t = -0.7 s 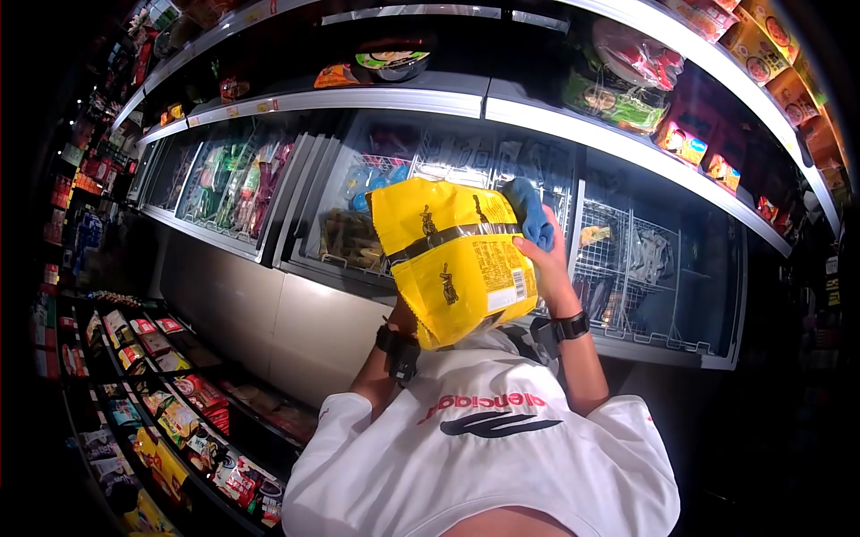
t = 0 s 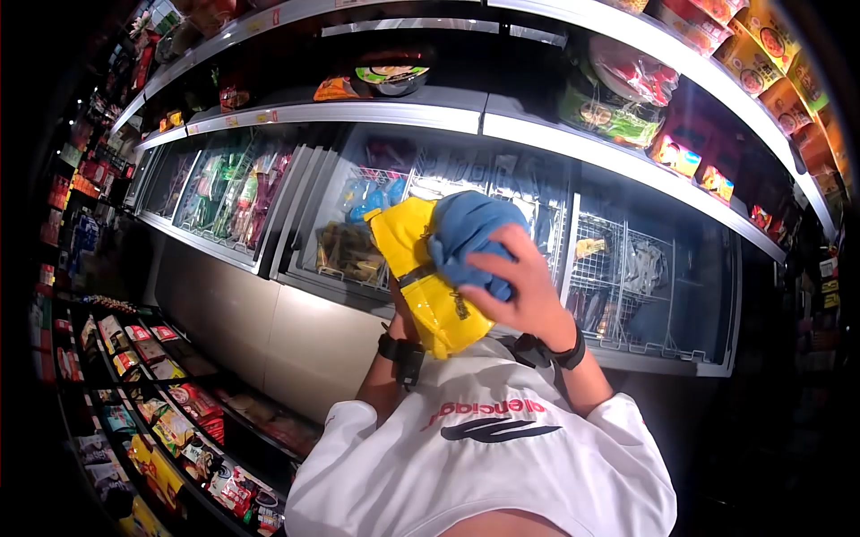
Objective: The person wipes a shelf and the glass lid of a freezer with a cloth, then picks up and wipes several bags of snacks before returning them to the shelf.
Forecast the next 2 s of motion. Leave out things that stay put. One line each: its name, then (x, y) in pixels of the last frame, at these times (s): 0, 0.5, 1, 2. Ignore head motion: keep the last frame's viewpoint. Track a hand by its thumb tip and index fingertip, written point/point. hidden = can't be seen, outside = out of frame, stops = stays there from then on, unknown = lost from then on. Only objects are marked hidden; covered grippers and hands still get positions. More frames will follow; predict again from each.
yellow snack bag: (427, 275) (438, 270) (446, 279) (416, 262)
blue cloth: (473, 239) (491, 252) (480, 232) (495, 273)
left hand: (397, 253)/(427, 242) (392, 246)/(425, 233) (399, 250)/(435, 240) (354, 259)/(392, 236)
right hand: (470, 288)/(473, 259) (487, 291)/(494, 267) (474, 261)/(483, 236) (491, 301)/(501, 278)

